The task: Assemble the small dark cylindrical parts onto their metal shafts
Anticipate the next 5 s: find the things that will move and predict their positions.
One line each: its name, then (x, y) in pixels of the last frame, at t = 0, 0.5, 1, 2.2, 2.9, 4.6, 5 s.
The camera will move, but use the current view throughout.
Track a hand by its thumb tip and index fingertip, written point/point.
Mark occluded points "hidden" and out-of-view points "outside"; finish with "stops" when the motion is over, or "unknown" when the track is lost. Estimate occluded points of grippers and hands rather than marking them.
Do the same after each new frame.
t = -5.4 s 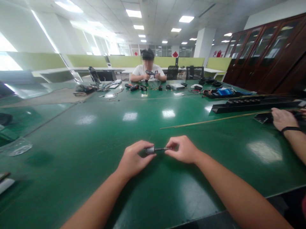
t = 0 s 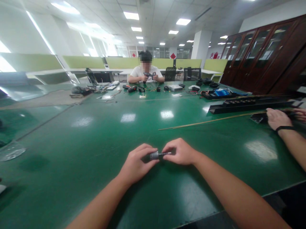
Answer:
dark cylindrical part with metal shaft: (155, 155) (153, 154) (152, 153) (103, 150) outside stops
left hand: (157, 160)/(158, 152) (155, 158)/(156, 150) (154, 157)/(156, 150) (108, 156)/(104, 151) (120, 177)/(123, 165) unknown
right hand: (165, 159)/(163, 156) (166, 156)/(164, 154) (167, 155)/(166, 153) (171, 153)/(168, 151) (166, 157)/(164, 156) (269, 118)/(262, 119) (269, 118)/(263, 119)

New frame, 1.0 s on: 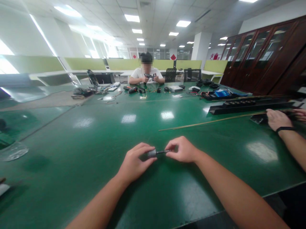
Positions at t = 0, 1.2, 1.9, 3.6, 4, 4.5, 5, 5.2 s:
dark cylindrical part with metal shaft: (153, 153) (104, 150) outside outside outside (64, 190) (123, 159) (144, 148)
left hand: (155, 157)/(156, 150) (109, 156)/(106, 151) (121, 176)/(124, 165) unknown
right hand: (167, 155)/(166, 153) (171, 153)/(168, 151) (166, 157)/(164, 156) (269, 118)/(262, 119) (269, 118)/(263, 120) (208, 149)/(212, 155) (168, 148)/(175, 149) (167, 159)/(169, 156)

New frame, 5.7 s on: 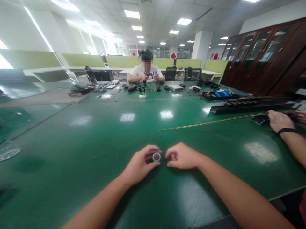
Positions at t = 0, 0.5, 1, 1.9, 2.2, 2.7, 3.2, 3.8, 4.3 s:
dark cylindrical part with metal shaft: (156, 157) (154, 150) (153, 152) (156, 156) (156, 155) (156, 156) (156, 156) (154, 154) (153, 153)
left hand: (160, 164)/(160, 153) (158, 156)/(157, 148) (156, 157)/(157, 150) (160, 161)/(159, 154) (159, 160)/(159, 153) (159, 160)/(159, 154) (158, 161)/(158, 154) (156, 159)/(156, 151) (156, 158)/(155, 151)
right hand: (169, 166)/(166, 161) (169, 165)/(166, 161) (168, 162)/(165, 156) (165, 160)/(162, 156) (164, 159)/(163, 157) (165, 160)/(164, 158) (165, 160)/(164, 158) (167, 157)/(166, 156) (167, 156)/(167, 154)

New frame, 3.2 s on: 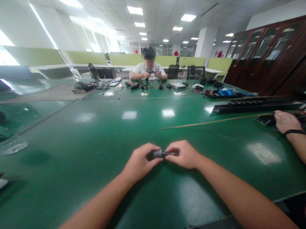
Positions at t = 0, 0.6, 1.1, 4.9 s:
dark cylindrical part with metal shaft: (158, 154) (156, 152) (155, 151) outside

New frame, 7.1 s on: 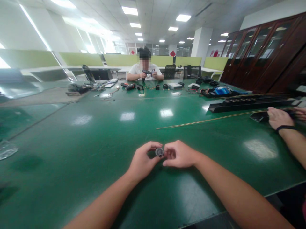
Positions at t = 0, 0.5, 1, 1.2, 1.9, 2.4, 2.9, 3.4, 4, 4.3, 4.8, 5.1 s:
dark cylindrical part with metal shaft: (160, 153) (138, 147) (142, 150) (144, 151) (145, 151) (145, 152) (145, 152) (144, 151) (144, 150) (142, 149) stops
left hand: (162, 155)/(162, 149) (144, 150)/(145, 144) (144, 154)/(145, 149) (146, 156)/(148, 148) (149, 155)/(151, 147) (149, 156)/(152, 148) (148, 156)/(151, 148) (148, 155)/(150, 147) (147, 154)/(149, 146) (146, 154)/(148, 146) stops
right hand: (164, 166)/(166, 159) (160, 158)/(162, 151) (160, 159)/(157, 147) (159, 156)/(154, 146) (156, 156)/(152, 148) (154, 155)/(152, 152) (155, 154)/(153, 152) (155, 154)/(154, 151) (156, 152)/(155, 150) (157, 151)/(156, 149) (158, 150)/(157, 149) (159, 149)/(158, 148)

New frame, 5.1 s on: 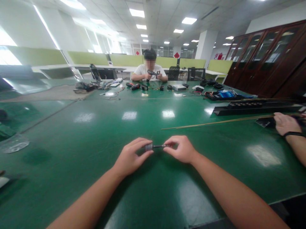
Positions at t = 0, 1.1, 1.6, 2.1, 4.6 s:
dark cylindrical part with metal shaft: (150, 147) (107, 136) (74, 161) outside (68, 156)
left hand: (151, 151)/(153, 144) (118, 139)/(113, 133) unknown
right hand: (165, 149)/(164, 147) (173, 138)/(178, 147) (168, 152)/(173, 154) (166, 158)/(168, 157) (165, 161)/(164, 157)

